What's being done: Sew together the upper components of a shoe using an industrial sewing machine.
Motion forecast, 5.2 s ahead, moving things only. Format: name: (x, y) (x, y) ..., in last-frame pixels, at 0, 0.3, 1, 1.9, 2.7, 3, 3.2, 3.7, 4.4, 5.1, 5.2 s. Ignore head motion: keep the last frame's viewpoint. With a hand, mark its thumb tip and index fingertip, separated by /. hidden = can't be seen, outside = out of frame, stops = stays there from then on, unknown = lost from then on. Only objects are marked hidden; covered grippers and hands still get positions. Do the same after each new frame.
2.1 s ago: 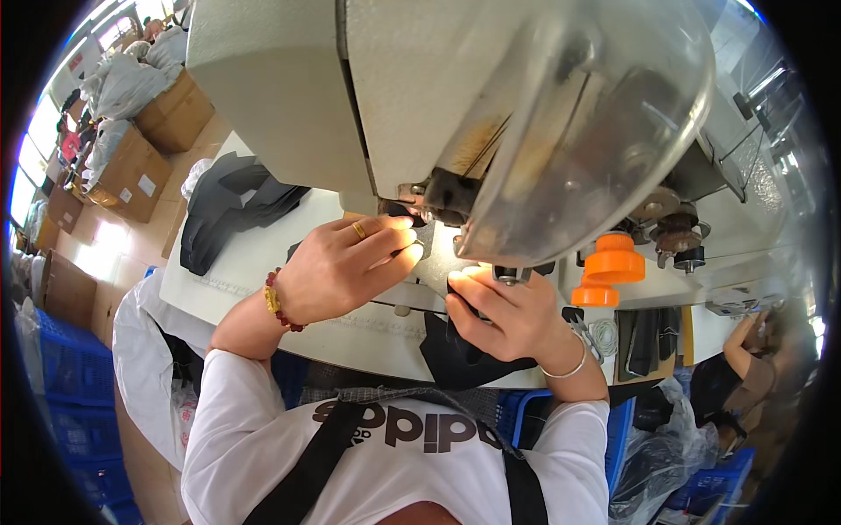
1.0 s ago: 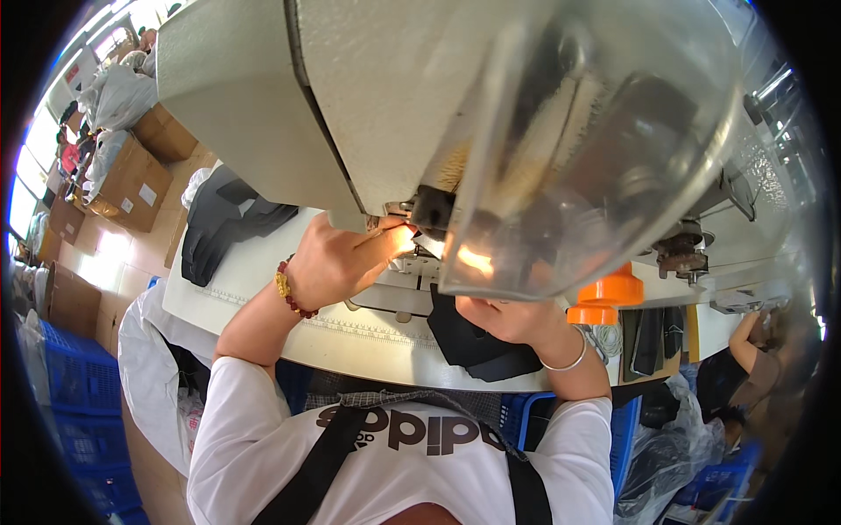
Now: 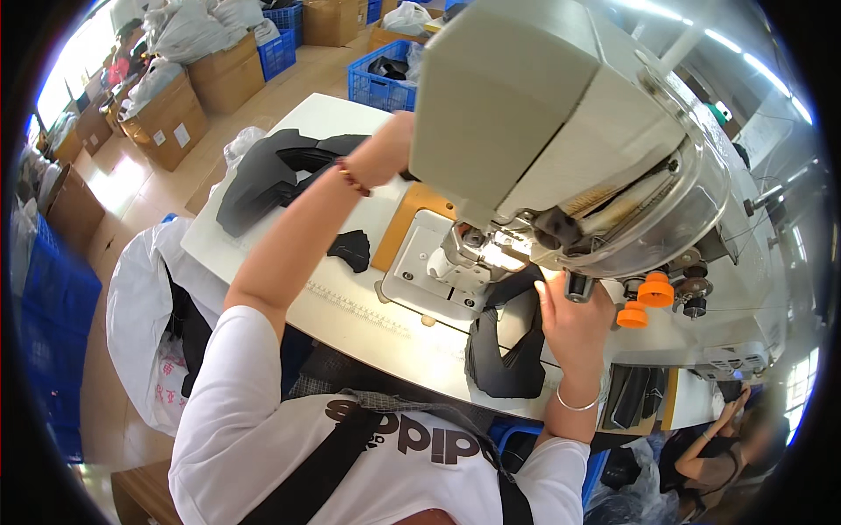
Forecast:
black shoe upper panel: (413, 173) (308, 135) (280, 166) stops
black shoe upper panel: (510, 335) (509, 334) (514, 333) (475, 295) (480, 311) stops
small black fabric patch: hidden hidden hidden (451, 238) (458, 242) (454, 245) (454, 244) (446, 242) (468, 242) stops
left hand: (436, 134)/(440, 130) (254, 145)/(262, 144) (353, 259)/(356, 249) (425, 247)/(437, 247) (439, 300)/(465, 276) (446, 305)/(467, 279) (453, 300)/(475, 270) (455, 301)/(477, 273) (449, 301)/(476, 274) (438, 288)/(465, 269) (440, 288)/(467, 269)
right hand: (544, 288)/(550, 277) (538, 300)/(550, 269) (538, 294)/(551, 272) (497, 314)/(493, 280) (502, 309)/(495, 291) (496, 313)/(491, 294) (498, 314)/(494, 297) (501, 309)/(495, 288) (498, 308)/(493, 291) (496, 295)/(485, 280) (494, 295)/(483, 279)

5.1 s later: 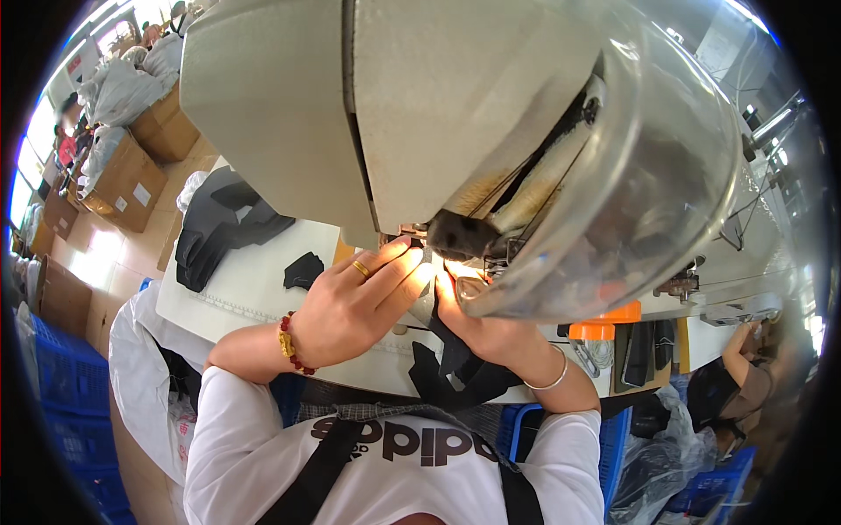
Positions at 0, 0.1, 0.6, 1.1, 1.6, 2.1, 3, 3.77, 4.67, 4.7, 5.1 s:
black shoe upper panel: (440, 315) (440, 316) (443, 310) (436, 304) (436, 286) (435, 281) (433, 261) hidden (221, 207) (213, 212) (213, 212)
black shoe upper panel: (457, 388) (457, 388) (457, 388) (457, 388) (457, 388) (457, 388) (457, 388) (484, 348) (495, 322) (495, 322) (499, 314)
left hand: (389, 302)/(411, 277) (391, 302)/(413, 277) (395, 304)/(412, 279) (388, 297)/(406, 274) (388, 297)/(398, 281) (379, 291)/(390, 277) (391, 265)/(406, 248) (406, 131)/(406, 130) (200, 216)/(192, 210) (207, 215)/(199, 205) (318, 281)/(317, 271)
right hand: (458, 292)/(441, 279) (455, 294)/(438, 279) (459, 302)/(445, 284) (452, 296)/(440, 276) (456, 321)/(448, 325) (460, 318)/(448, 321) (464, 281)/(450, 272) (481, 291)/(470, 281) (511, 269)/(507, 229) (511, 269)/(507, 229) (542, 280)/(535, 235)

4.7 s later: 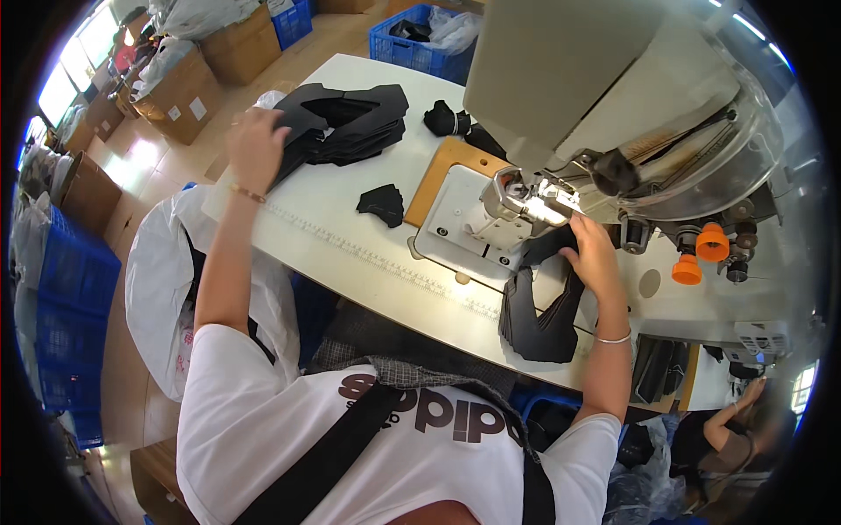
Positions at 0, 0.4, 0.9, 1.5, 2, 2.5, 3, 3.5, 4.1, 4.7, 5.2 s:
black shoe upper panel: (541, 299) (554, 288) (566, 287) (515, 251) (518, 255) stops
small black fabric patch: hidden (391, 207) (389, 207) (498, 189) (489, 195) (488, 192) (495, 191) (494, 194) (506, 191) stops
left hand: (285, 127)/(279, 116) (385, 217)/(386, 206) (375, 218)/(377, 214) (474, 204)/(488, 198) (477, 254)/(504, 234) (493, 254)/(515, 225) (494, 252)/(515, 224) (487, 249)/(509, 221) (478, 241)/(501, 222) (484, 238)/(507, 217) (485, 238)/(511, 217)
right hand: (565, 254)/(572, 216) (595, 269)/(602, 224) (583, 306)/(592, 277) (535, 268)/(528, 238) (537, 271)/(534, 247) (541, 272)/(536, 246) (541, 270)/(538, 244) (540, 271)/(533, 248) (532, 268)/(531, 244) (538, 262)/(529, 237) (536, 262)/(530, 234)

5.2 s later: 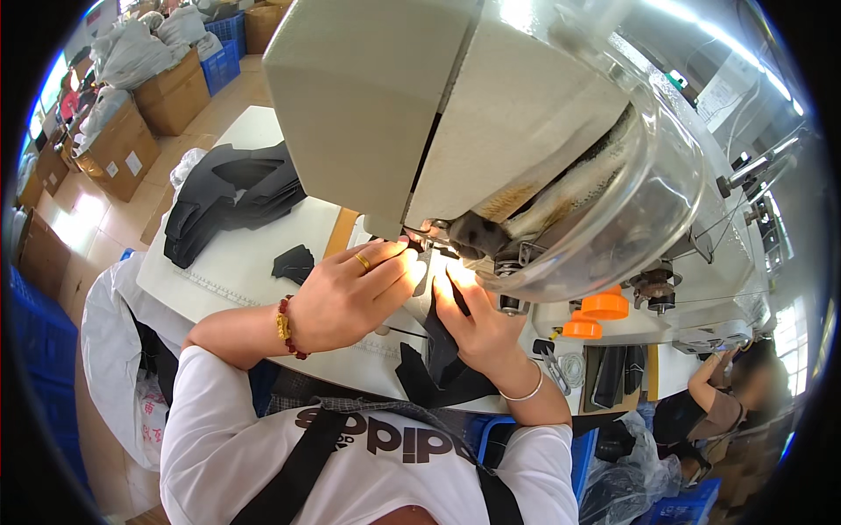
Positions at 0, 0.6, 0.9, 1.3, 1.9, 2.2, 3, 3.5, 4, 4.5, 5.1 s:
black shoe upper panel: (428, 304) (429, 299) (434, 284) (438, 283) (430, 271) (417, 266) (293, 150) (240, 99) (232, 186) (214, 186) (214, 186)
black shoe upper panel: (440, 387) (440, 387) (440, 387) (440, 387) (440, 387) (440, 387) (513, 377) (471, 335) (481, 343) (499, 340) (417, 342)
left hand: (388, 295)/(408, 272) (382, 290)/(401, 268) (381, 287)/(395, 275) (380, 285)/(389, 276) (387, 269)/(401, 252) (386, 263)/(399, 248) (417, 127)/(432, 113) (192, 139)/(207, 126) (196, 196)/(193, 178) (291, 276)/(292, 272) (297, 260)/(298, 255)
right hand: (448, 308)/(437, 282) (455, 316)/(441, 299) (430, 329)/(424, 329) (433, 331)/(427, 326) (446, 301)/(437, 294) (447, 300)/(443, 286) (477, 289)/(485, 289) (492, 287)/(490, 257) (486, 265)/(484, 244) (522, 338)/(527, 302) (459, 348)/(447, 309)

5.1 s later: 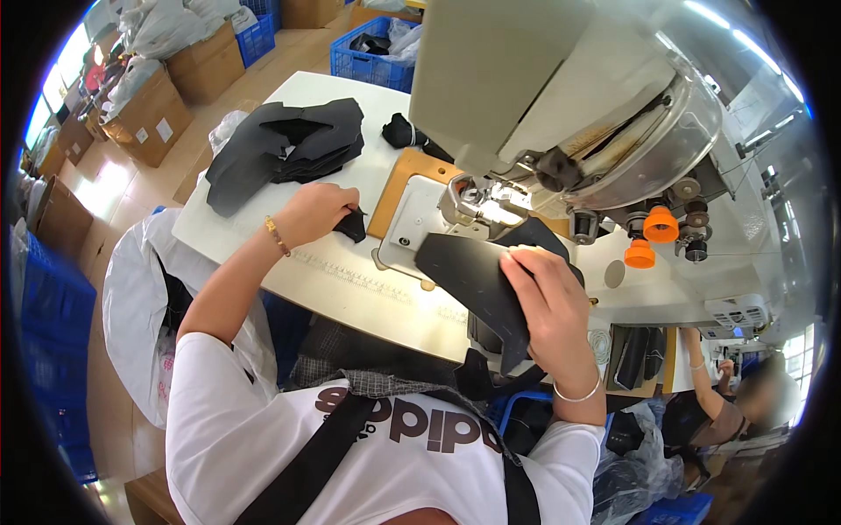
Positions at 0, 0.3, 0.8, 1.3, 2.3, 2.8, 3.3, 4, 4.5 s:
black shoe upper panel: (489, 278) (475, 259) (472, 247) (470, 258) (469, 240) (475, 240) (475, 240) (471, 236) (481, 259)
small black fabric patch: hidden hidden hidden hidden hidden (365, 196) (368, 194) (365, 188) (457, 198)
left hand: (349, 212)/(351, 208) (355, 237)/(351, 234) (353, 204)/(352, 202) (351, 203)/(351, 203) (353, 201)/(350, 202) (353, 202)/(350, 205) (355, 202)/(351, 205) (358, 184)/(358, 180) (452, 267)/(476, 242)
right hand: (514, 299)/(508, 258) (501, 269)/(493, 243) (502, 261)/(494, 232) (497, 275)/(489, 257) (496, 269)/(486, 242) (506, 268)/(497, 240) (503, 262)/(498, 241) (498, 268)/(493, 241) (499, 273)/(494, 257)

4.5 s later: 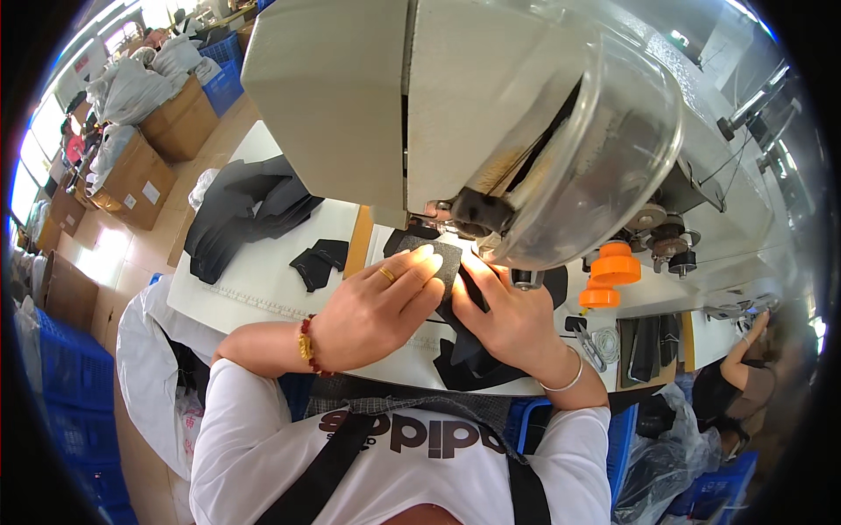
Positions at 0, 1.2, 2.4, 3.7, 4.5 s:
small black fabric patch: (407, 239) (410, 240) (422, 233) (414, 233) (425, 231)
left hand: (416, 309)/(433, 281) (425, 299)/(439, 268) (414, 284)/(433, 250) (420, 279)/(435, 253) (411, 279)/(429, 252)
right hand: (471, 302)/(460, 288) (476, 301)/(467, 297) (464, 285)/(460, 286) stops

